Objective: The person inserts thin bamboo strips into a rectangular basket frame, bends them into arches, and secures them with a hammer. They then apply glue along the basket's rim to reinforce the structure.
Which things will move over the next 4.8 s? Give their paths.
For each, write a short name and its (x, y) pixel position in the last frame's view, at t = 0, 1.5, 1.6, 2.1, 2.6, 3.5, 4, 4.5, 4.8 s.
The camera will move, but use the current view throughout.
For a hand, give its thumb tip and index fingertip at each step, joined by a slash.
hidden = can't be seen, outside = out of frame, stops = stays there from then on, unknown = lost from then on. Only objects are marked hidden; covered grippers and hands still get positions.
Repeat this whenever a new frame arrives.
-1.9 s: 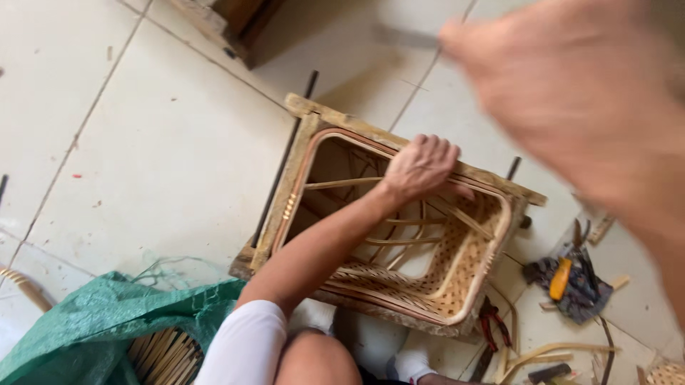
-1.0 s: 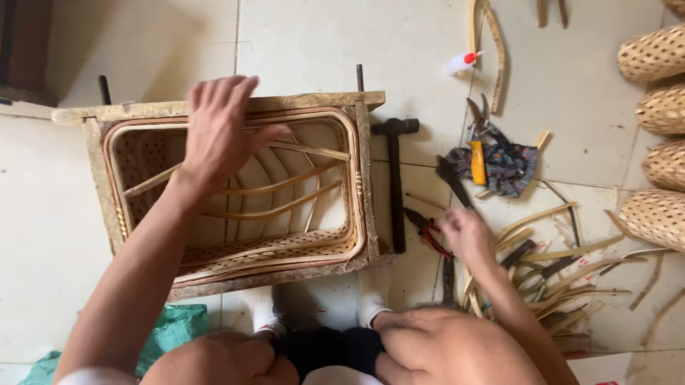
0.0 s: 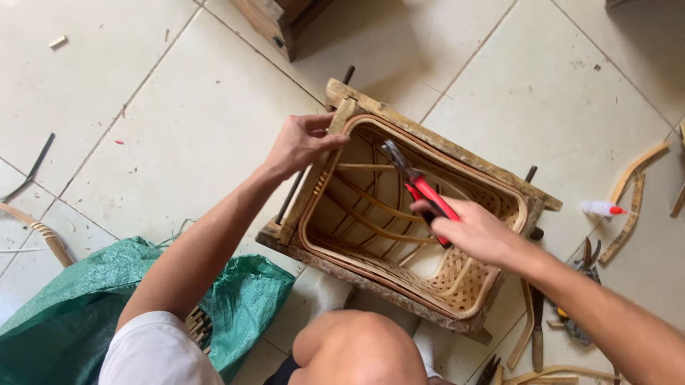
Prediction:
red-handled pliers: (420, 190) (615, 336) (559, 379) (442, 341) stops
long bamboo strip: (604, 378) (604, 378) (604, 378) (604, 378) (604, 378) outside (487, 162) (397, 172) (398, 180)
left hand: (343, 139)/(340, 114) (301, 210)/(294, 191) (334, 232)/(327, 203) (365, 301)/(388, 262) (377, 311)/(407, 278) (384, 309)/(409, 280) (318, 195)/(278, 153) (309, 189)/(283, 160) (302, 192)/(278, 164)
right hand: (435, 225)/(417, 208) (578, 355)/(580, 360) outside (470, 366)/(482, 362) (485, 366)/(489, 361) (631, 372)/(642, 373) (473, 156)/(476, 127) (359, 162)/(348, 142) (356, 173)/(342, 152)

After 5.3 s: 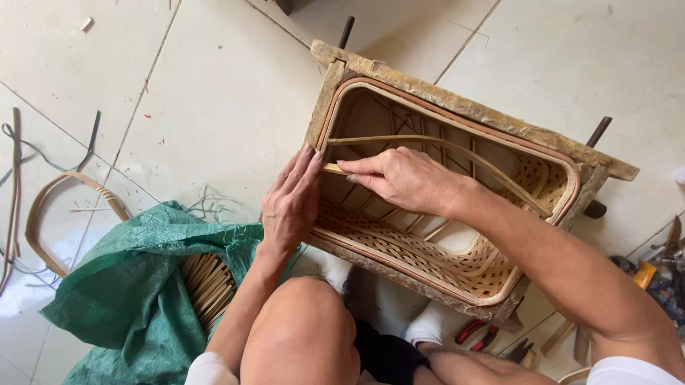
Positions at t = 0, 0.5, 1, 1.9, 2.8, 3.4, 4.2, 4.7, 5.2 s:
long bamboo strip: (412, 182) (407, 177) (446, 175) (445, 175) (435, 183) (448, 171) stops
long thin bamboo strip: outside outside outside outside outside outside outside (514, 189) (440, 176)
left hand: (315, 180)/(318, 154) (310, 177)/(307, 150) (432, 229)/(431, 207) (486, 243)/(489, 226) (489, 247)/(483, 231) (383, 267)/(410, 248) (408, 289)/(426, 255) (411, 290)/(429, 251) (323, 177)/(296, 153)
right hand: (352, 180)/(340, 168) (355, 178)/(356, 163) (600, 271)/(607, 258) (447, 194)/(457, 191) (438, 193)/(447, 191) outside outside (465, 153)/(452, 112) (376, 155)/(365, 123)

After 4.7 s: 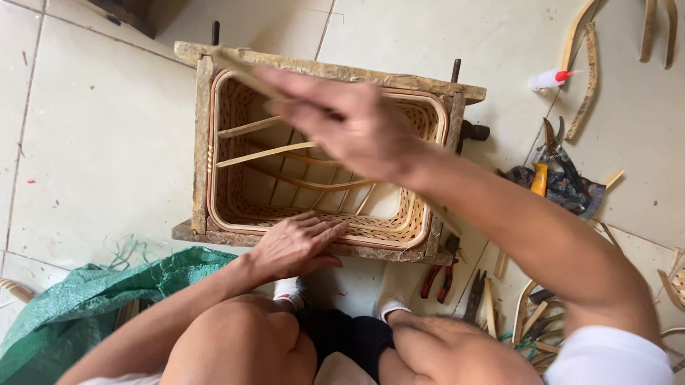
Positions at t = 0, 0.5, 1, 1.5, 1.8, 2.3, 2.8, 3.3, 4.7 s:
dark-bladed knife: (521, 224) (521, 224) (521, 224) (521, 224) (521, 224) (521, 224) (521, 224) (521, 224) (514, 210)
long thin bamboo strip: (337, 134) (298, 145) (299, 165) (305, 166) (305, 160) (334, 152) stops
left hand: (335, 261)/(340, 220) (219, 183)/(185, 168) (216, 188)/(197, 166) (217, 192)/(216, 168) (225, 187)/(188, 159) (361, 94)/(345, 42) (341, 73)/(335, 61) (366, 98)/(335, 64) (367, 98)/(330, 58)
right hand: (292, 115)/(267, 81) (236, 143)/(214, 117) (237, 176)/(228, 164) (253, 176)/(252, 167) (271, 163)/(249, 147) (419, 122)/(399, 128) (381, 83)/(367, 100) (401, 103)/(420, 68) (521, 228)/(528, 219)

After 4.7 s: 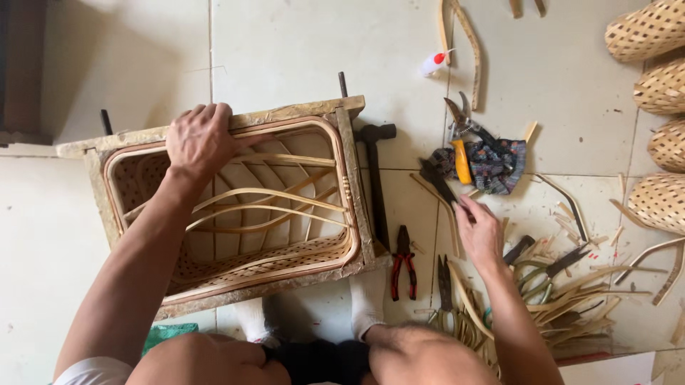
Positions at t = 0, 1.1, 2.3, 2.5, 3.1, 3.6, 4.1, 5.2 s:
dark hammer: (376, 180) (376, 180) (376, 180) (376, 180) (363, 166) (404, 227) (302, 314) (333, 266)
dark-bladed knife: (447, 192) (421, 193) stops
mottled bamboo strip: (474, 53) (492, 180) (424, 217) (414, 222) stops
left hand: (267, 144)/(224, 120) (278, 296)/(275, 269) (277, 287)/(308, 262) (277, 288)/(310, 260) (278, 283)/(313, 258) (275, 286)/(305, 257) (272, 289)/(295, 258) (275, 285)/(264, 264)
right hand: (460, 207)/(464, 196) (513, 108)/(506, 96) (444, 199)/(449, 191) (407, 263)/(421, 250) (375, 165)/(383, 159) (438, 213)/(430, 205) (365, 292)/(352, 266) (417, 242)/(418, 240)

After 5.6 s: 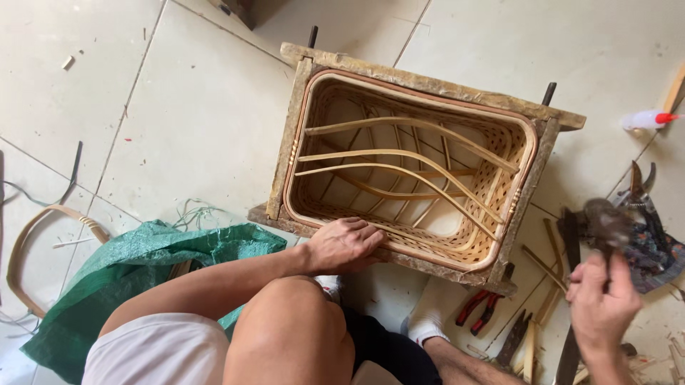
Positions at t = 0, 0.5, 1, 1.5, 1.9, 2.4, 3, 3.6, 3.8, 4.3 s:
dark hammer: (594, 267) (517, 290) stops
dark-bladed knife: (570, 241) (570, 241) (570, 241) (570, 241) (570, 241) (570, 241) (570, 241) (570, 241) (570, 241) (635, 242)
short bent bamboo strip: (558, 262) (558, 262) (554, 255) (534, 202) (517, 190) (510, 199) (508, 198) (506, 201) (501, 190) (501, 190)
left hand: (378, 257)/(376, 238) (365, 261)/(376, 231) (367, 260)/(381, 232) (375, 258)/(383, 232) (371, 259)/(380, 233) (372, 266)/(362, 239) (481, 122)/(466, 75) (469, 116)/(490, 70) (469, 113)/(447, 74) (396, 111)/(412, 80)
right hand: (591, 263)/(583, 261) (500, 285)/(516, 273) (554, 257)/(552, 249) (545, 161)/(565, 132) (522, 153)/(534, 129) (509, 156)/(515, 136) (500, 150)/(506, 131) (509, 166)/(519, 149) (615, 226)/(624, 218) (606, 250)/(612, 248)

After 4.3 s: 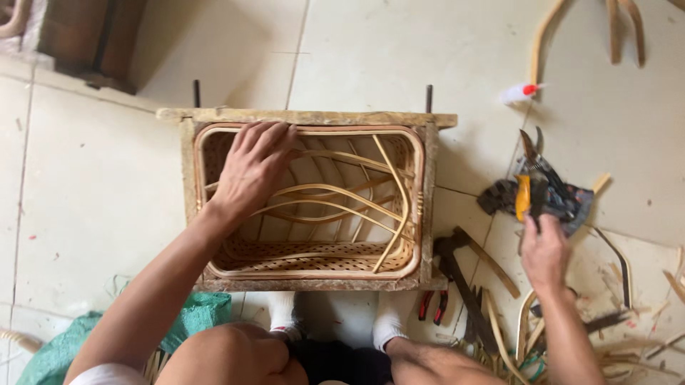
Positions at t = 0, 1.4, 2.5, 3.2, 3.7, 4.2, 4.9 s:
dark-bladed knife: (536, 209) (323, 101) (523, 264) (503, 267) stops
short curved bamboo strip: (541, 34) (541, 34) (541, 34) (587, 65) (391, 192) (331, 215) (339, 208)
left hand: (293, 154)/(295, 123) (311, 148)/(277, 119) (300, 143)/(265, 120) (305, 151)/(270, 128) (322, 298)/(323, 237) (301, 295)/(310, 268) (307, 295)/(294, 273)
right hand: (524, 217)/(529, 213) (372, 116)/(377, 112) (503, 267)/(508, 254) (595, 101)/(599, 96) (406, 142)/(403, 116) (354, 163)/(357, 132) (361, 161)/(363, 137)

